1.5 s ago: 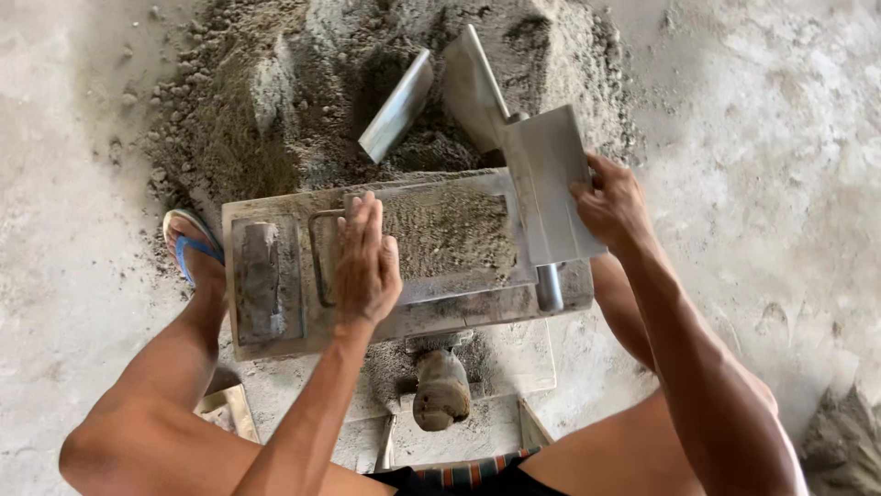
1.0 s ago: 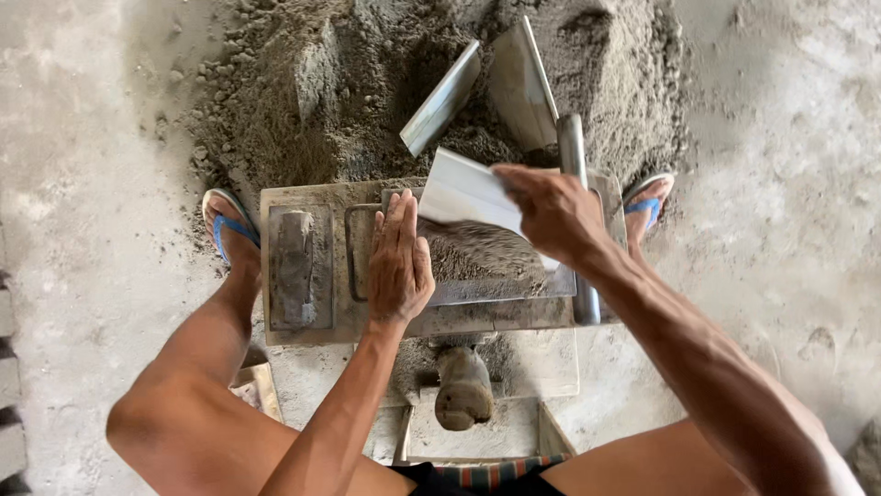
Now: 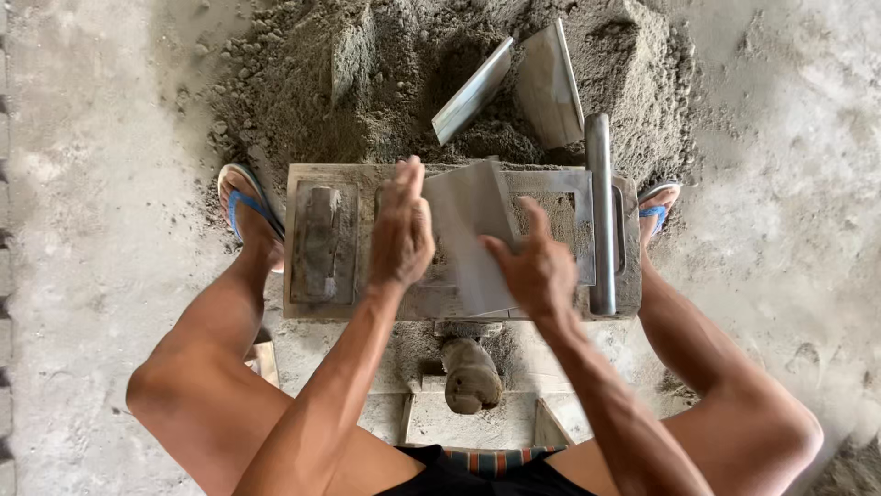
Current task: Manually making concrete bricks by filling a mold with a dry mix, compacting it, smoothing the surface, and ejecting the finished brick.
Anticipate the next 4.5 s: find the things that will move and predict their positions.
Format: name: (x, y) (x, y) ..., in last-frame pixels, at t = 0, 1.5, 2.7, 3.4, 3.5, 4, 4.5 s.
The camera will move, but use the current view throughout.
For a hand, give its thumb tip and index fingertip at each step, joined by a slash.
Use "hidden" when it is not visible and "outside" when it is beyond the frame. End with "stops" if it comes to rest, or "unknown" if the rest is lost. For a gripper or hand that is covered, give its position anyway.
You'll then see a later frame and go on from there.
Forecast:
flat metal smoothing plate: (475, 234) (320, 290) (723, 332) (711, 326) stops
metal press lid with grip: (324, 242) (324, 242) (324, 242) (324, 242) (324, 242) (204, 307) (365, 254)
steel tamping rod: (600, 214) (600, 214) (600, 214) (600, 214) (600, 214) (600, 214) (495, 219)
left hand: (415, 205)/(417, 167) (215, 287)/(217, 240) (721, 316)/(720, 299) (402, 241)/(403, 227) (302, 256)/(303, 236) (227, 296)/(195, 315) (377, 282)/(350, 244)
right hand: (478, 245)/(515, 207) (327, 305)/(353, 268) (718, 373)/(748, 350) (432, 256)/(429, 234) (372, 267)/(365, 251) (431, 267)/(433, 238) (499, 248)/(498, 257)

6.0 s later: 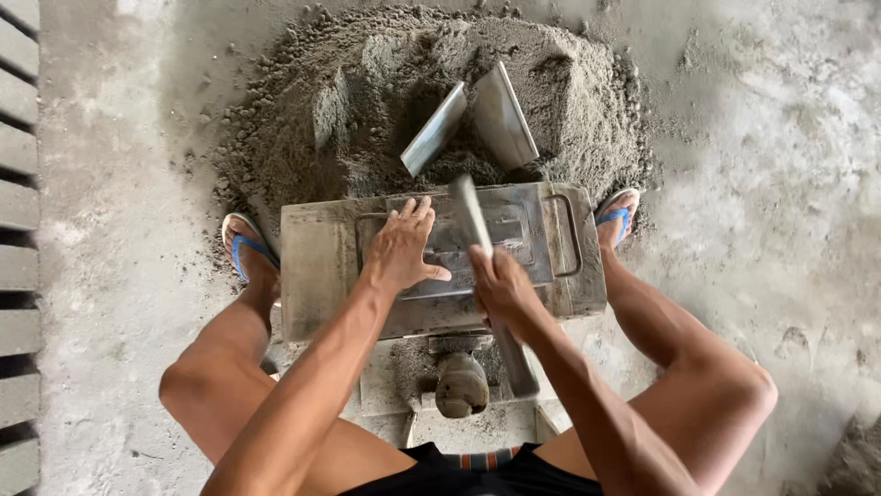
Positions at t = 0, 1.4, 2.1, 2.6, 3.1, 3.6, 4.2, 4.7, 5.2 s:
steel brick mold with handles: (468, 241) (468, 241) (468, 241) (468, 241) (468, 248) (471, 237) (452, 183) (488, 373) (477, 359)
metal press lid with grip: (468, 237) (464, 234) (466, 231) (467, 233) (468, 244) (471, 237) (454, 182) (486, 385) (485, 406)
steel tamping rod: (493, 285) (491, 257) (494, 246) (496, 288) (597, 245) (570, 224) stops
fresh concrete brick: hidden hidden hidden hidden hidden hidden hidden (486, 328) (478, 375)
left hand: (449, 276)/(432, 211) (448, 280)/(433, 215) (453, 279)/(433, 215) (450, 281)/(433, 215) (366, 212)/(366, 221) (368, 208)/(370, 226) (354, 186)/(359, 198) (387, 325)/(386, 349) (398, 348)/(403, 364)
right hand: (482, 242)/(481, 264) (475, 238)/(479, 269) (477, 242)/(484, 271) (479, 262)/(484, 292) (582, 244)/(592, 245) (571, 195)/(566, 188) (530, 131)/(524, 135) (598, 343)/(585, 351) (561, 340)/(550, 352)

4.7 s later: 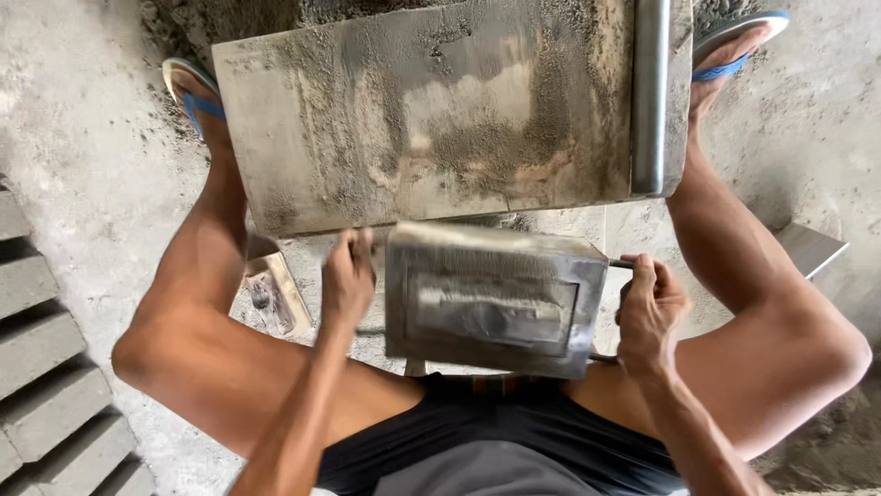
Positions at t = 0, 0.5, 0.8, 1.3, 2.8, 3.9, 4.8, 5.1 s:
steel brick mold with handles: (493, 303) (491, 262) (483, 249) stops
metal press lid with grip: (491, 311) (489, 332) (489, 332) (483, 318) (242, 127) stops
fresh concrete brick: (496, 240) (483, 293) (483, 293) (483, 293) (483, 293) (289, 87) hidden hidden
left hand: (366, 232)/(369, 258) (396, 240)/(403, 256) (389, 255)/(389, 260) (507, 373)/(499, 313) (327, 170)/(325, 189) (17, 90)/(186, 76) unknown
right hand: (648, 260)/(626, 267) (593, 230)/(577, 242) (591, 239)/(591, 234) (564, 375)/(556, 339) (432, 181)/(408, 141) outside/(420, 2) unknown

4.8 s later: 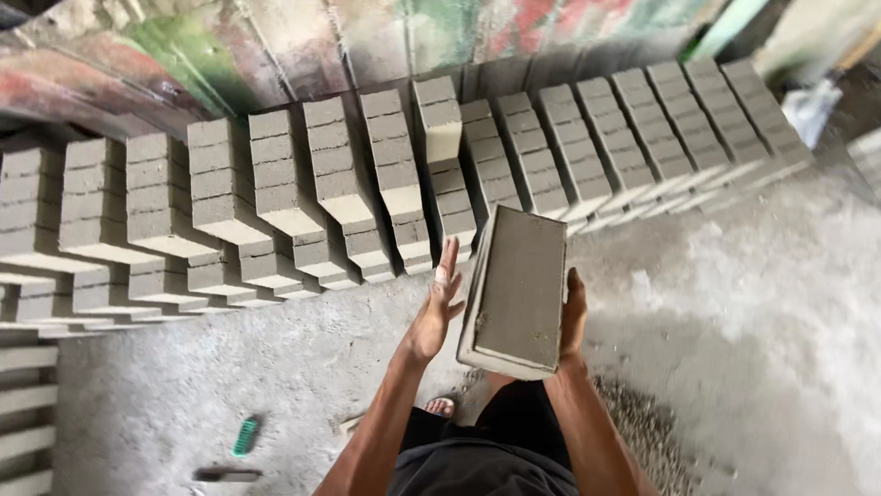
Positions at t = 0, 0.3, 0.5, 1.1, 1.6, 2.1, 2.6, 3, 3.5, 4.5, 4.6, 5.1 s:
fresh concrete brick: (520, 291) (503, 171) (498, 117) (458, 154) (451, 158) (456, 167) (449, 153) (449, 153) (449, 153) hidden hidden hidden
black rectangular base plate: (502, 368) (468, 208) (467, 164) (470, 194) (458, 187) (464, 196) (459, 183) (474, 207) (387, 237) outside outside outside
left hand: (439, 279)/(452, 250) (446, 160)/(454, 136) (443, 106)/(443, 87) (434, 159)/(435, 159) (427, 156)/(428, 172) (426, 162)/(428, 177) (437, 172)/(436, 180) (428, 199)/(445, 198) (375, 308)/(383, 296) outside outside outside
right hand: (573, 279)/(529, 266) (552, 160)/(508, 173) (538, 122)/(508, 123) (475, 150)/(463, 148) (474, 149)/(463, 154) (480, 161)/(472, 166) (474, 172)/(468, 177) (468, 155)/(469, 173) (375, 198)/(383, 200) outside outside outside

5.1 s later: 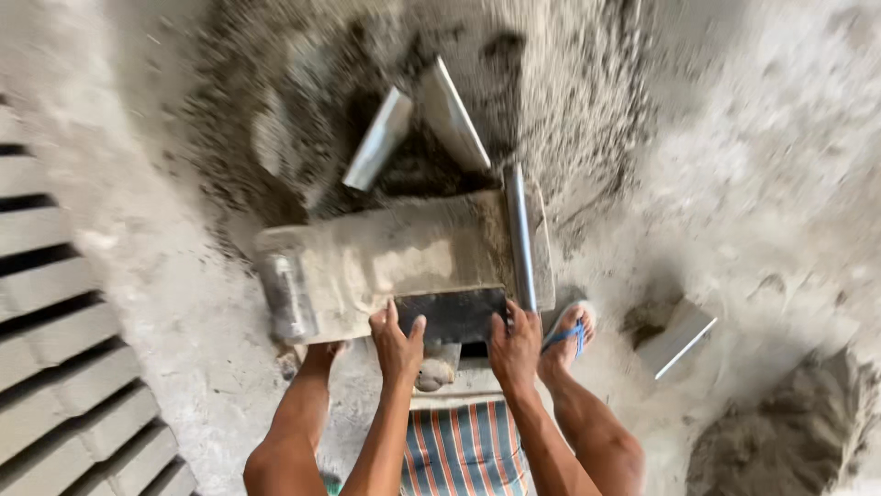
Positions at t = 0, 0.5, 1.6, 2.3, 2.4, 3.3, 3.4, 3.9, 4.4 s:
narrow metal scoop blade: (379, 138) (379, 138) (379, 138) (379, 138) (379, 138) (379, 138) (379, 138) (312, 112) (273, 137)
wide metal scoop blade: (453, 116) (453, 116) (453, 116) (453, 116) (453, 116) (453, 116) (453, 116) (416, 57) (341, 41)
steel brick mold with handles: (461, 361) (461, 361) (461, 361) (465, 341) (465, 348) (434, 256) stops
black rectangular base plate: (449, 316) (436, 203) (429, 265) stops
left hand: (426, 333)/(393, 312) (417, 220)/(380, 204) (394, 327)/(399, 318) (396, 341)/(398, 342) (388, 347)/(397, 350) (324, 263)/(340, 267) (325, 246)/(332, 245) (313, 134)/(313, 128) (281, 152)/(285, 160)
right hand: (498, 331)/(509, 316) (467, 216)/(489, 195) (493, 331)/(494, 324) (524, 324)/(528, 330) (524, 327)/(528, 338) (522, 237)/(516, 248) (519, 225)/(522, 232) (435, 70)/(438, 63) (356, 45)/(371, 51)

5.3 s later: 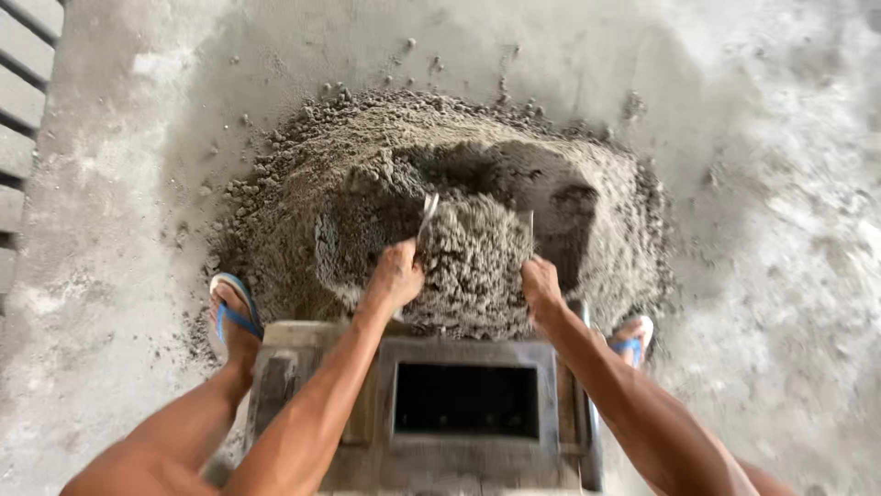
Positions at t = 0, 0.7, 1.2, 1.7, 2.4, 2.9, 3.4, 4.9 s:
narrow metal scoop blade: (420, 237) (441, 302) (459, 364) (419, 251) (357, 286) (412, 358) (427, 375) (481, 407)
wide metal scoop blade: (531, 248) (551, 286) (522, 474) (509, 291) (441, 307) (455, 402) (542, 418) (474, 435)
left hand: (416, 275)/(420, 253) (411, 357)/(419, 321) (438, 385)/(456, 373) (416, 272)/(410, 251) (356, 298)/(344, 276) (406, 418)/(391, 387) (407, 421)/(408, 395) (442, 415)/(481, 395)
right hand: (528, 273)/(526, 273) (555, 346)/(551, 334) (566, 475)/(544, 458) (537, 299)/(534, 304) (451, 308)/(450, 309) (494, 402)/(470, 389) (570, 472)/(565, 427) (534, 445)/(515, 428)

